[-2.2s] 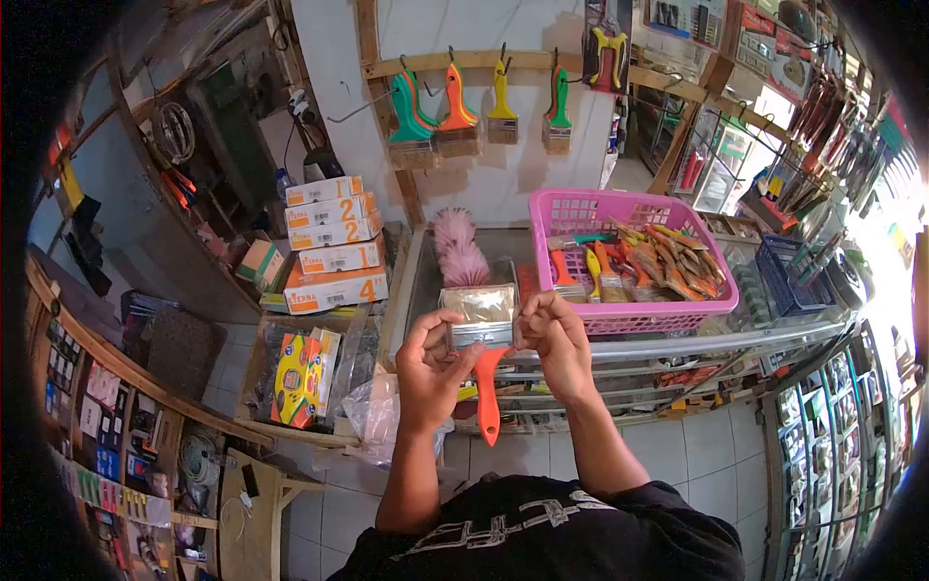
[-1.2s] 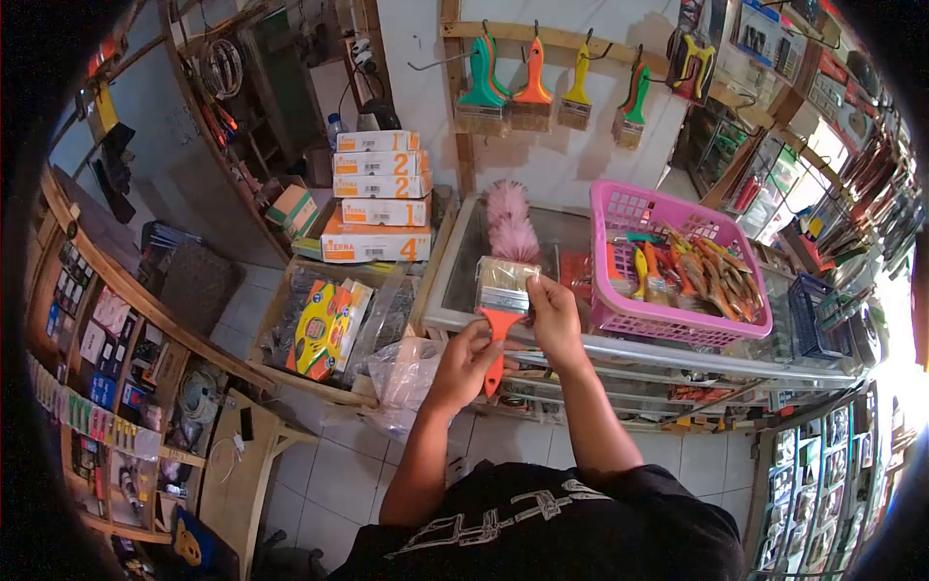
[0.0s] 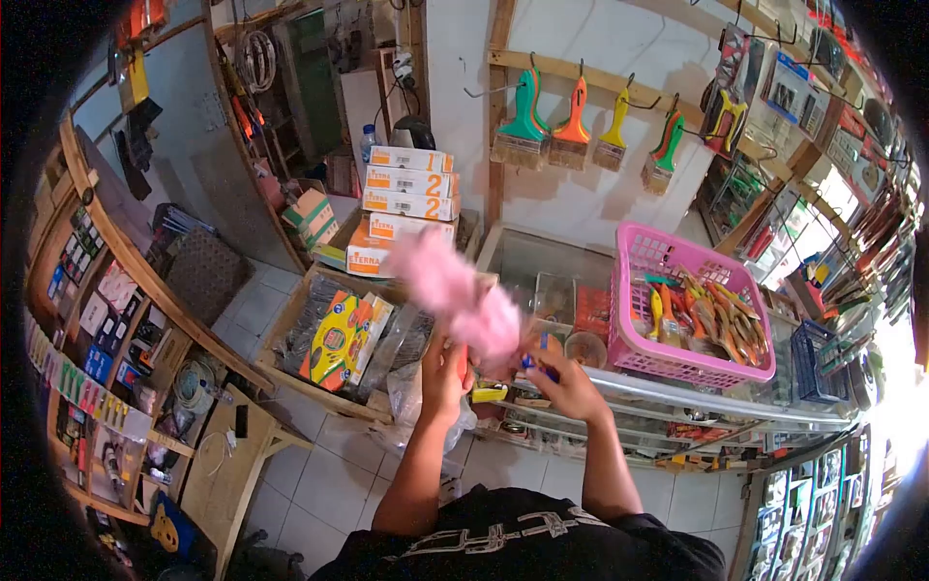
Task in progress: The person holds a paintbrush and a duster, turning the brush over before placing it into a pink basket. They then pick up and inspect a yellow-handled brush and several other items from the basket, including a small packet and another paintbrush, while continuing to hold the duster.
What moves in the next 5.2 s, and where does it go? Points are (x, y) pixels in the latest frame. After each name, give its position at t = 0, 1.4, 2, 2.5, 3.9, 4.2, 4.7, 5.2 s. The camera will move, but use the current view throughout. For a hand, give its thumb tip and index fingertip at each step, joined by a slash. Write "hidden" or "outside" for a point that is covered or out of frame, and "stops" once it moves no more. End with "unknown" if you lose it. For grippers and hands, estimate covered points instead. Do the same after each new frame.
wide orange-handled paintbrush: (462, 349) (520, 303) (554, 295) (548, 334) (533, 267) (543, 280) (527, 291) (550, 268)
pink feather duster: (464, 302) (557, 283) (602, 278) (573, 296) (530, 328) (558, 295) (572, 275) (536, 301)
left hand: (459, 338)/(463, 327) (512, 318)/(526, 306) (544, 311)/(558, 301) (546, 304)/(561, 305) (531, 321)/(518, 289) (536, 328)/(528, 298) (532, 329)/(517, 293) (535, 329)/(530, 311)
right hand: (533, 367)/(531, 349) (596, 378)/(601, 358) (622, 379)/(634, 358) (617, 382)/(624, 362) (603, 385)/(612, 361) (608, 376)/(619, 355) (602, 375)/(611, 349) (599, 377)/(609, 354)

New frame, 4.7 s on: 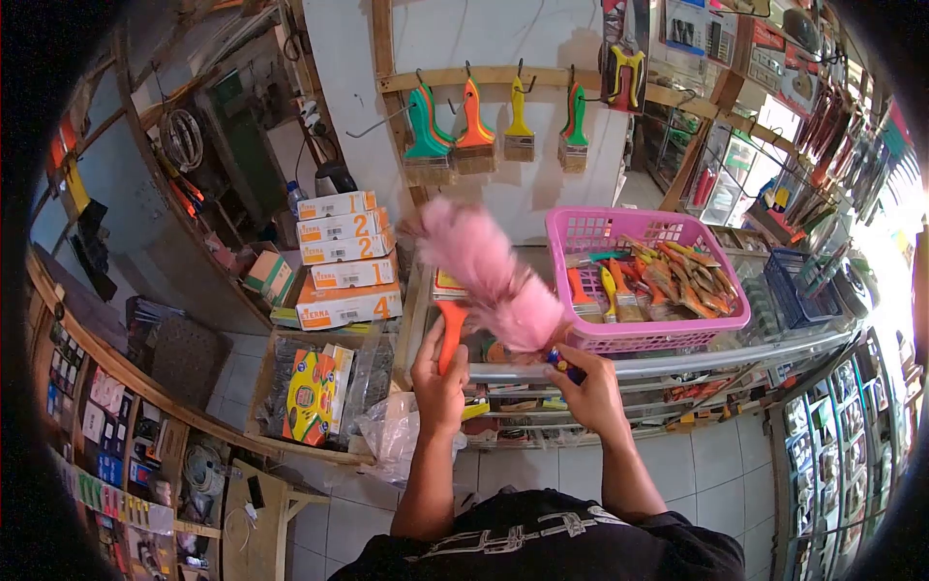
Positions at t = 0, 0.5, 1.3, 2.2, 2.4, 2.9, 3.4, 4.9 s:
wide orange-handled paintbrush: (453, 311) (469, 283) (458, 290) (483, 267) (483, 283) (532, 328) (525, 373) (577, 262)
pink feather duster: (493, 283) (463, 319) (500, 256) (462, 311) (481, 278) (581, 186) (514, 245) (565, 311)
left hand: (466, 347)/(446, 315) (470, 346)/(462, 329) (465, 329)/(454, 302) (467, 336)/(455, 308) (473, 333)/(471, 318) (492, 330)/(485, 310) (500, 305)/(499, 278) (547, 336)/(548, 312)
right hand: (552, 373)/(556, 345) (550, 375)/(556, 349) (564, 354)/(568, 325) (562, 368)/(567, 340) (557, 369)/(561, 343) (589, 317)/(593, 304) (546, 375)/(547, 355) (642, 384)/(647, 365)

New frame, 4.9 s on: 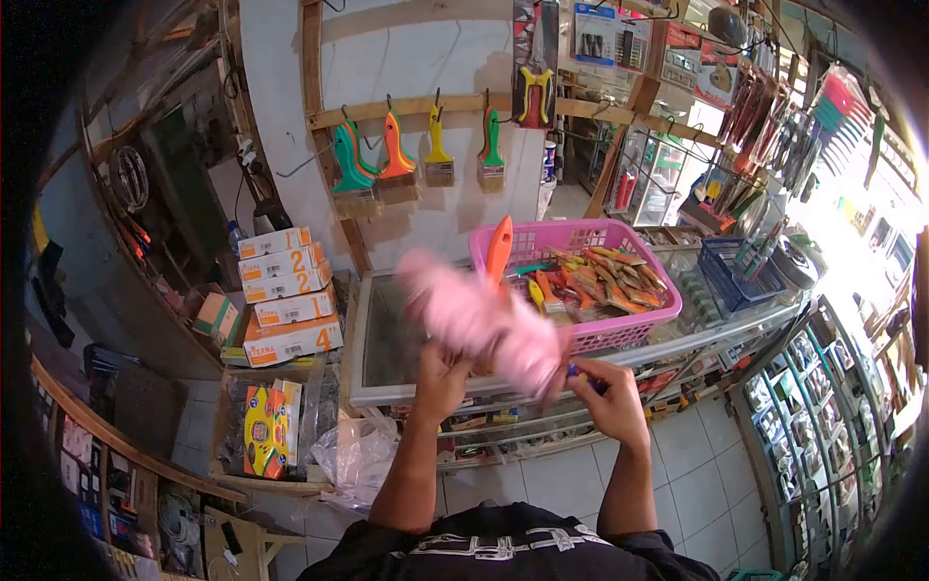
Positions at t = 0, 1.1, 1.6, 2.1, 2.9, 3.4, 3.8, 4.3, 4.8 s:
wide orange-handled paintbrush: (493, 276) (459, 273) (493, 325) (505, 327) (487, 299) (420, 324) (369, 347) (356, 354) (362, 342)
pink feather duster: (486, 322) (456, 327) (506, 311) (545, 285) (494, 335) (385, 313) (364, 290) (369, 281) (410, 288)
left hand: (473, 348)/(472, 325) (431, 351)/(445, 327) (478, 359)/(472, 325) (503, 350)/(493, 313) (408, 325)/(438, 308) (377, 353)/(401, 335) (360, 364)/(368, 369) (346, 374)/(362, 366) (350, 361)/(360, 340)
right hand: (570, 382)/(574, 364) (553, 373)/(553, 373) (581, 381)/(582, 367) (606, 373)/(609, 363) (585, 384)/(582, 379) (478, 353)/(477, 336) (423, 363)/(423, 352) (415, 351)/(420, 348) (420, 338)/(429, 330)

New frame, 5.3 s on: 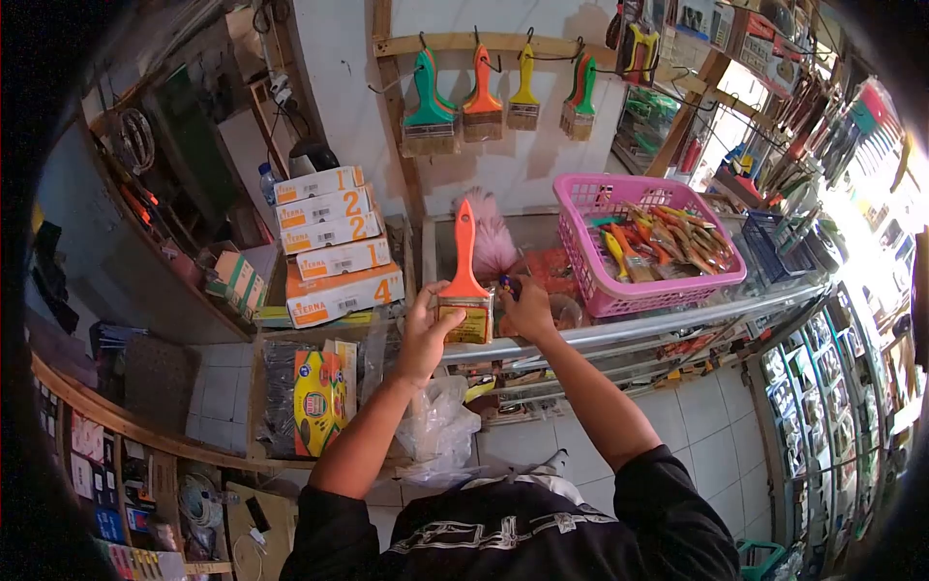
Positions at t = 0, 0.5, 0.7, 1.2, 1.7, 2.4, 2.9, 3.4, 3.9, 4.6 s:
wide orange-handled paintbrush: (464, 290) (487, 253) (501, 211) (500, 134) (502, 127) (491, 130) (484, 107) stops
left hand: (460, 311)/(452, 284) (484, 279)/(474, 247) (498, 240)/(486, 206) (501, 161)/(489, 128) (509, 145)/(491, 102) (492, 158)/(475, 87) (476, 137)/(474, 80) (475, 150)/(469, 87) (532, 226)/(546, 173) (615, 247)/(622, 234)
right hand: (503, 292)/(514, 279) (521, 291)/(521, 228) (520, 273)/(522, 182) (525, 199)/(525, 99) (524, 169)/(519, 100) (519, 182)/(506, 103) (506, 152)/(496, 87) (504, 154)/(500, 89) (573, 239)/(558, 182) (669, 263)/(657, 244)

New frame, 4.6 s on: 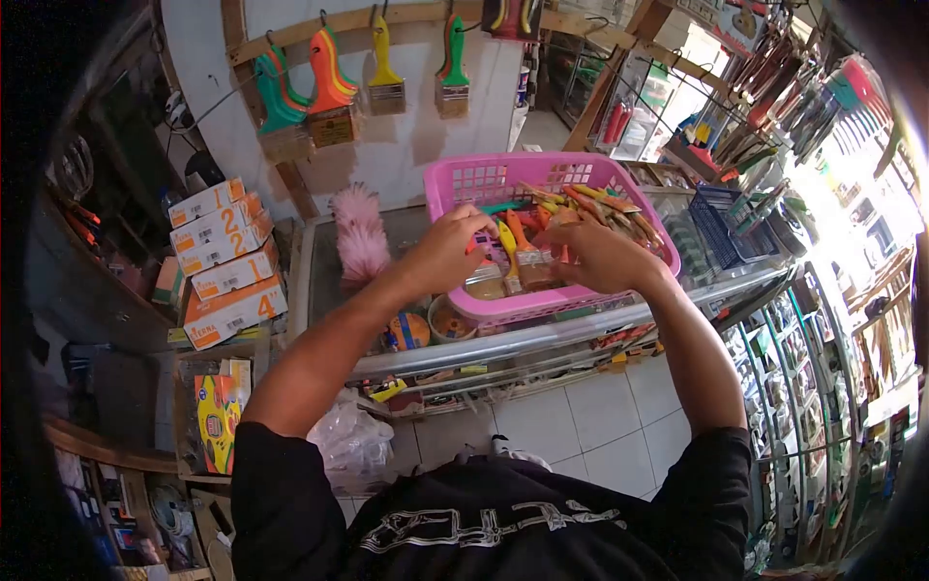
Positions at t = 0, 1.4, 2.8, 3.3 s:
orange-handled paintbrush in plastic sleeve: (480, 266) (484, 268) (428, 215) (391, 317)
left hand: (481, 250)/(493, 232) (468, 246)/(463, 212) (410, 244)/(397, 220) (334, 313)/(321, 297)
right hand: (551, 270)/(540, 243) (472, 277)/(473, 265) (474, 174)/(470, 162) (390, 333)/(376, 292)

